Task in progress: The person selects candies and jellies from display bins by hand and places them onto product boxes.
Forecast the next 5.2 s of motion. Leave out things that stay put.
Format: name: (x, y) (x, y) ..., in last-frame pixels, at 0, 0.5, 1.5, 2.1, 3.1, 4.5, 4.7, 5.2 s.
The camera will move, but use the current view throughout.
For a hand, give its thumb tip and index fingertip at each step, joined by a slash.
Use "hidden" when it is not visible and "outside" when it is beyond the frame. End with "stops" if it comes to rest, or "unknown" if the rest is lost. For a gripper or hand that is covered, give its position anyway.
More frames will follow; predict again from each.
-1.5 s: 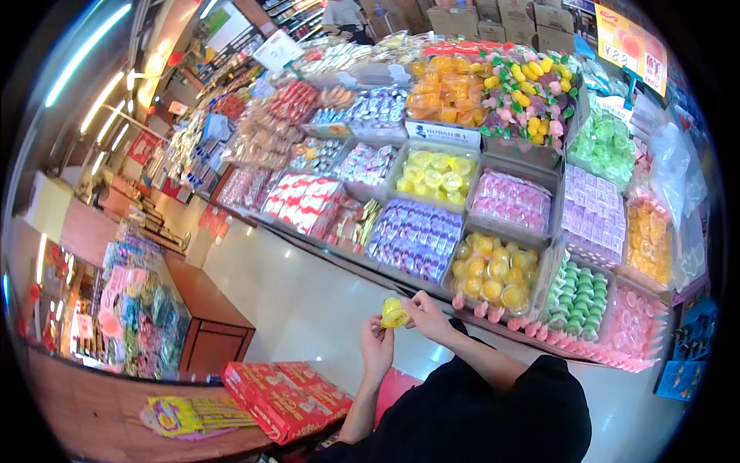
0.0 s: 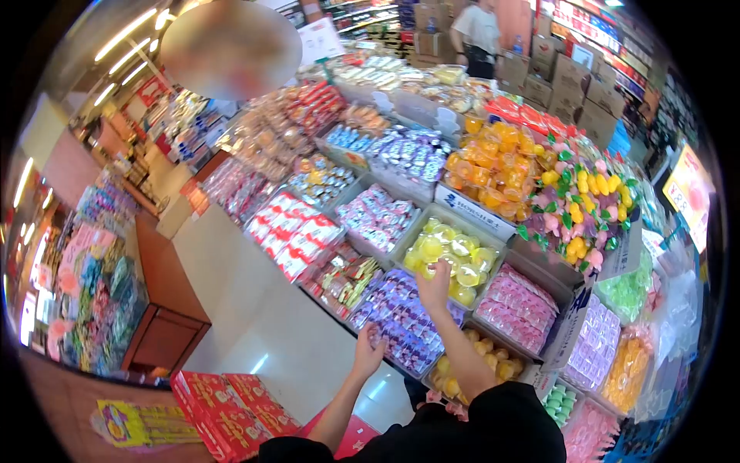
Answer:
yellow jelly cup: outside outside outside outside outside (447, 219) (446, 228) hidden
left hand: (385, 341)/(373, 323) outside outside outside outside (439, 224)/(443, 209) (438, 226)/(441, 218) (336, 286)/(337, 273)
right hand: (418, 273)/(431, 269) outside outside outside outside (447, 229)/(458, 211) (444, 236)/(452, 219) (436, 239)/(446, 221)

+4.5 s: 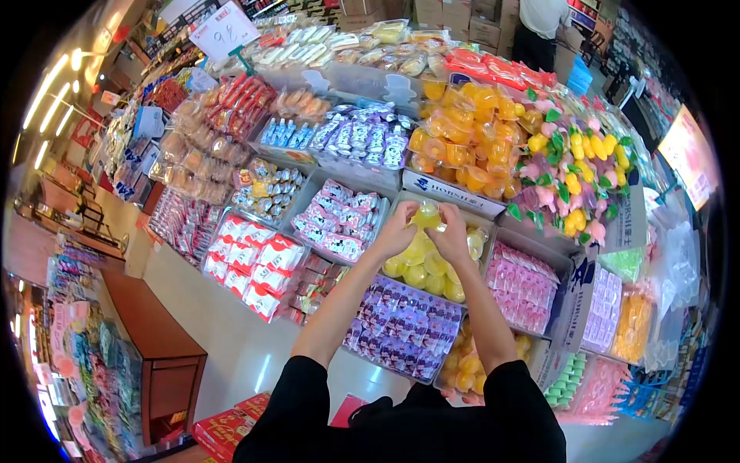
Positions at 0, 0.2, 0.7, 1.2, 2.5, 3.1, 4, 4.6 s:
small purple candy packet: hidden hidden hidden hidden outside (363, 450) outside outside
left hand: (417, 225)/(418, 205) (415, 224)/(416, 212) (317, 326)/(314, 310) outside outside (374, 445)/(372, 448) outside outside
right hand: (428, 230)/(437, 205) (424, 233)/(430, 211) (421, 254)/(428, 230) outside/(260, 462) outside (364, 451)/(361, 448) outside outside

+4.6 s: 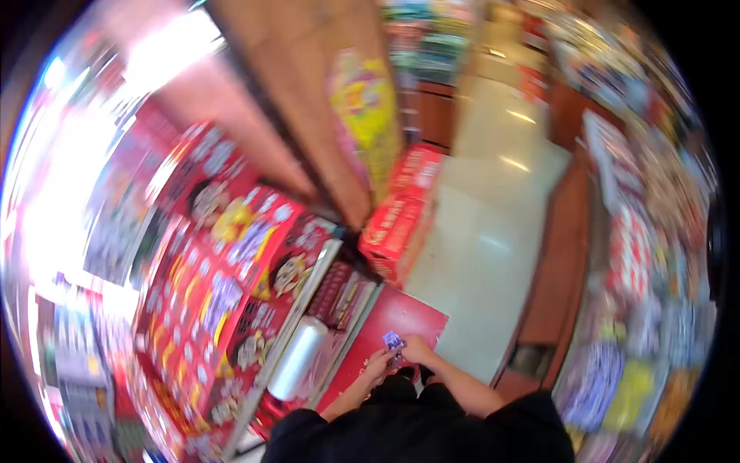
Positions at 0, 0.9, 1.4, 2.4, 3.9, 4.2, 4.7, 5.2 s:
small purple candy packet: (393, 341) (514, 408) (583, 404) hidden hidden hidden hidden hidden
bunch of purple candy packets: hidden hidden hidden hidden (215, 301) (216, 301) (191, 335) (265, 426)
left hand: (396, 352)/(398, 353) (506, 410)/(504, 405) (583, 403)/(582, 397) (560, 378)/(558, 368) (244, 331)/(229, 318) (237, 329)/(224, 316) (208, 354)/(217, 346) (269, 423)/(280, 416)
right hand: (399, 352)/(398, 347) (506, 411)/(506, 409) (580, 406)/(576, 406) (605, 393)/(606, 394) (228, 314)/(226, 299) (230, 302)/(232, 293) (195, 331)/(197, 321) (264, 416)/(270, 410)

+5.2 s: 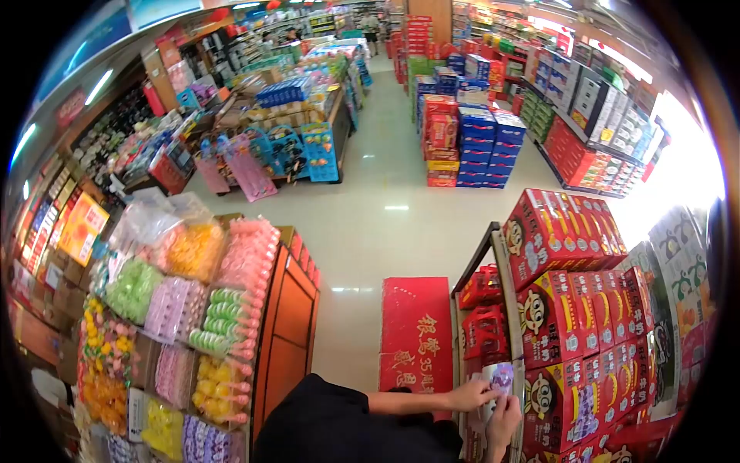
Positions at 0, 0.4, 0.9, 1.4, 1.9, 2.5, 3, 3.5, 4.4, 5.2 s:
bunch of purple candy packets: (499, 379) (407, 423) outside outside (191, 452) hidden hidden hidden hidden hidden
left hand: (498, 391)/(490, 394) (411, 437)/(412, 437) outside outside (198, 457)/(199, 459) (190, 454)/(186, 455) (332, 458)/(331, 449) (433, 457)/(437, 453) (587, 416)/(594, 392) (586, 413)/(591, 404)
right hand: (505, 396)/(502, 401) (418, 440)/(417, 439) outside outside (188, 456)/(190, 453) (240, 460)/(242, 455) outside/(338, 458) outside/(443, 458) (583, 429)/(594, 435) (583, 431)/(597, 437)

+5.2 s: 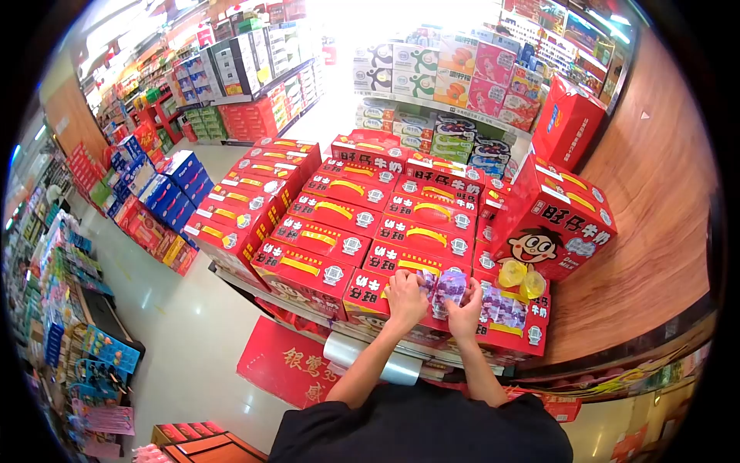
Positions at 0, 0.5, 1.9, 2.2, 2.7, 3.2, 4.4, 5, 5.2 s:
bunch of purple candy packets: (452, 285) (450, 291) (455, 292) (410, 354) outside outside outside hidden hidden
left hand: (424, 289)/(418, 280) (433, 279)/(427, 265) (431, 308)/(421, 292) (402, 370)/(396, 361) outside outside outside outside outside
right hand: (446, 298)/(469, 278) (450, 301)/(459, 289) (468, 294)/(474, 287) (415, 355)/(414, 345) outside outside outside outside outside

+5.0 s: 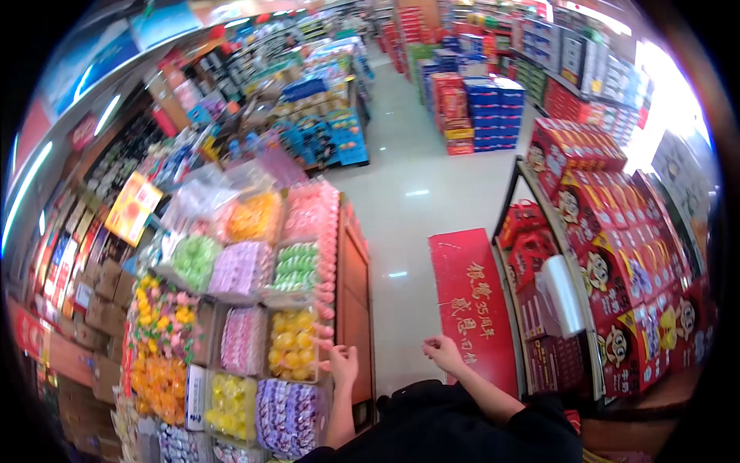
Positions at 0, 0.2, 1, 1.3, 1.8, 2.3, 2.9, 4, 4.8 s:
bunch of purple candy packets: (639, 279) (639, 279) (639, 279) (641, 276) (643, 275) (645, 285) (592, 290) (309, 429) (266, 418)
left hand: (351, 349)/(343, 349) (442, 327)/(431, 321) (621, 291)/(622, 283) (637, 273)/(639, 258) (650, 262)/(647, 261) (648, 281)/(646, 269) (598, 290)/(595, 281) (306, 435)/(300, 434) (259, 428)/(253, 429)
right hand: (423, 349)/(424, 343) (493, 329)/(494, 325) (631, 298)/(636, 298) (642, 280)/(654, 284) (642, 280)/(651, 282) (641, 291)/(645, 289) (596, 303)/(602, 293) (314, 434)/(306, 428) (265, 410)/(263, 402)

